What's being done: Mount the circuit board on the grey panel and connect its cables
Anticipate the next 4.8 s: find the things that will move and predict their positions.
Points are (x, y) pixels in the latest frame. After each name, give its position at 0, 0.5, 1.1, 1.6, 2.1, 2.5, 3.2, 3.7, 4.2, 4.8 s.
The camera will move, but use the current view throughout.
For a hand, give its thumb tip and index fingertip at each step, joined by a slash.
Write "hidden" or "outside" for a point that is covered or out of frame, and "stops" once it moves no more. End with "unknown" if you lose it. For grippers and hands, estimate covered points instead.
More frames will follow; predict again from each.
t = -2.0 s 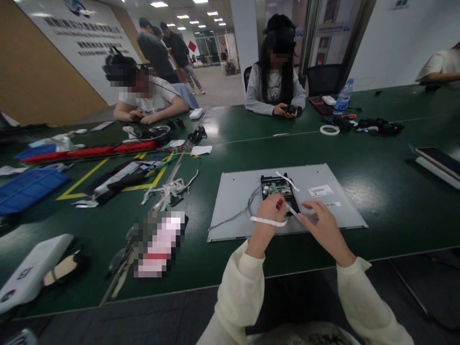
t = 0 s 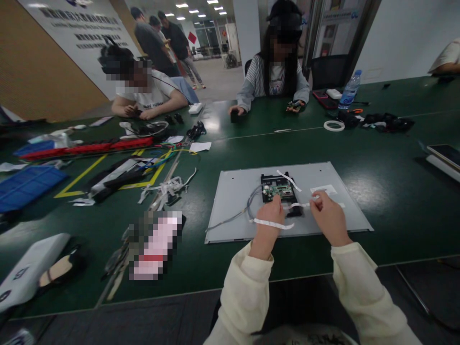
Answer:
grey metal panel: (286, 200) (286, 200) (286, 200) (286, 200) (286, 200) (286, 200) (286, 200) (286, 200) (284, 201) (303, 190)
white tape strip: (274, 224) (273, 228) (286, 187) (242, 191) (235, 198) (232, 197) (232, 197) (310, 142) stops
left hand: (280, 208)/(280, 203) (279, 209)/(279, 204) (255, 214)/(255, 202) (241, 213)/(247, 204) (240, 211)/(244, 203) (239, 211)/(243, 202) (242, 212)/(245, 198) (248, 212)/(243, 196) (241, 172)/(235, 160) (240, 180)/(237, 168)
right hand: (312, 204)/(312, 197) (294, 233)/(286, 232) (302, 203)/(295, 201) (257, 200)/(253, 198) (252, 212)/(247, 208) (253, 212)/(244, 204) (249, 223)/(243, 211) (258, 251)/(251, 224) (253, 243)/(239, 225) (259, 203)/(253, 188)

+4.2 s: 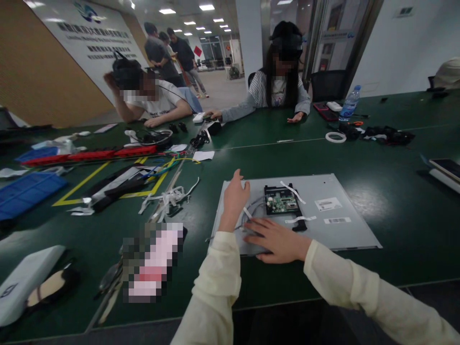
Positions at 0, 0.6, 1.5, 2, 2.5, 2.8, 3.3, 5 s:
grey metal panel: (289, 213) (306, 200) (361, 192) (362, 192) (361, 190) (359, 189) (356, 182) (356, 182)
left hand: (246, 183)/(241, 171) (245, 192)/(242, 179) (253, 198)/(255, 203) (256, 200)/(257, 204) (256, 199)/(257, 203) (256, 200)/(257, 204) stops
right hand: (259, 260)/(245, 240) (264, 216)/(258, 200) (316, 178)/(318, 169) (326, 187)/(318, 179) (333, 180)/(332, 175) (336, 181)/(340, 176) (338, 180)/(345, 177) unknown

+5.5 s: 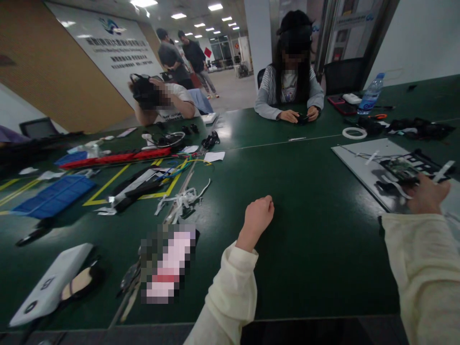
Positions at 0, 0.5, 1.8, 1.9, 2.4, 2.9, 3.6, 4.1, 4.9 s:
circuit board on black bracket with cables: hidden (390, 156) (305, 191) (305, 192) (293, 205) (290, 211) stops
white tape strip: (372, 157) (372, 157) (267, 197) (266, 196) (252, 204) (248, 216) stops
white tape strip: (443, 172) (443, 172) (443, 172) (443, 172) (443, 172) (443, 172) (298, 197) stops
left hand: (271, 204)/(272, 207) (272, 204)/(273, 207) (269, 197)/(268, 194) (268, 196)/(266, 193) (254, 203)/(250, 192) (282, 203)/(279, 183) (292, 214)/(288, 197) (293, 213)/(287, 197) unknown

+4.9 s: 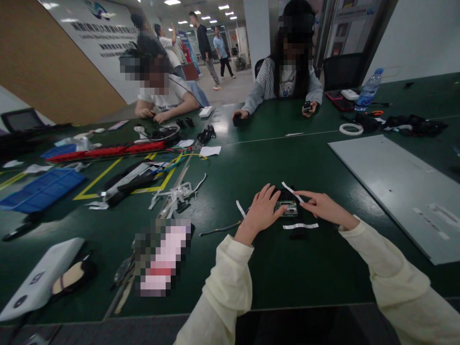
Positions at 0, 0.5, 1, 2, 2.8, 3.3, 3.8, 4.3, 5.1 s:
grey metal panel: (404, 190) (404, 190) (404, 190) (404, 190) (404, 190) (405, 191) (405, 193) (376, 208) (311, 220)
circuit board on black bracket with cables: (283, 207) (283, 207) (283, 207) (283, 207) (283, 207) (286, 207) (287, 209) (290, 208) (293, 205)
white tape strip: (300, 226) (300, 227) (301, 226) (285, 216) (281, 216) (278, 218) (279, 221) (285, 231) (288, 233)
right hand: (301, 205)/(295, 194) (304, 223)/(304, 225) (304, 227)/(308, 229) (282, 220)/(284, 220) (290, 207)/(289, 213) unknown

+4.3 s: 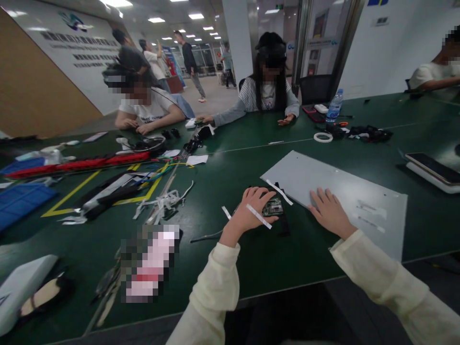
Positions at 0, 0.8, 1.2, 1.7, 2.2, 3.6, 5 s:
grey metal panel: (338, 199) (288, 214) (285, 212) (277, 211) stops
circuit board on black bracket with cables: (270, 206) (272, 203) (286, 202) (282, 202) stops
white tape strip: (259, 216) (259, 211) (277, 209) (274, 208) (278, 202) (281, 202) (281, 202)
white tape strip: (280, 192) (280, 192) (280, 192) (280, 192) (280, 192) (288, 182) (280, 184)
left hand: (276, 218)/(276, 194) (277, 215)/(277, 189) (291, 215)/(290, 192) (288, 213)/(286, 192) (287, 198)/(287, 188) (282, 193)/(276, 179) (283, 194)/(280, 186)
right hand: (312, 207)/(312, 193) (304, 227)/(294, 223) (329, 206)/(326, 194) (323, 204)/(318, 192) unknown

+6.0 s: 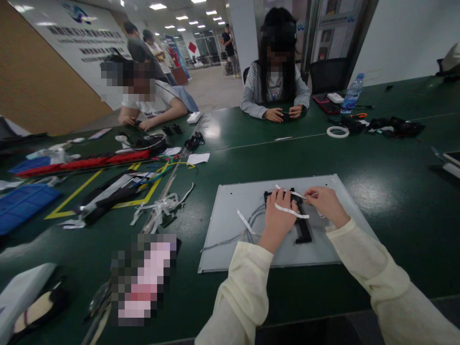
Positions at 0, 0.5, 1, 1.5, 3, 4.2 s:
white tape strip: (291, 211) (292, 211) (292, 211) (292, 211) (292, 208) (301, 201)
right hand: (308, 197)/(304, 198) (302, 191)/(301, 192) (300, 193)/(300, 193) (300, 195)/(300, 195) (308, 197)/(309, 187) (318, 208)/(312, 206)

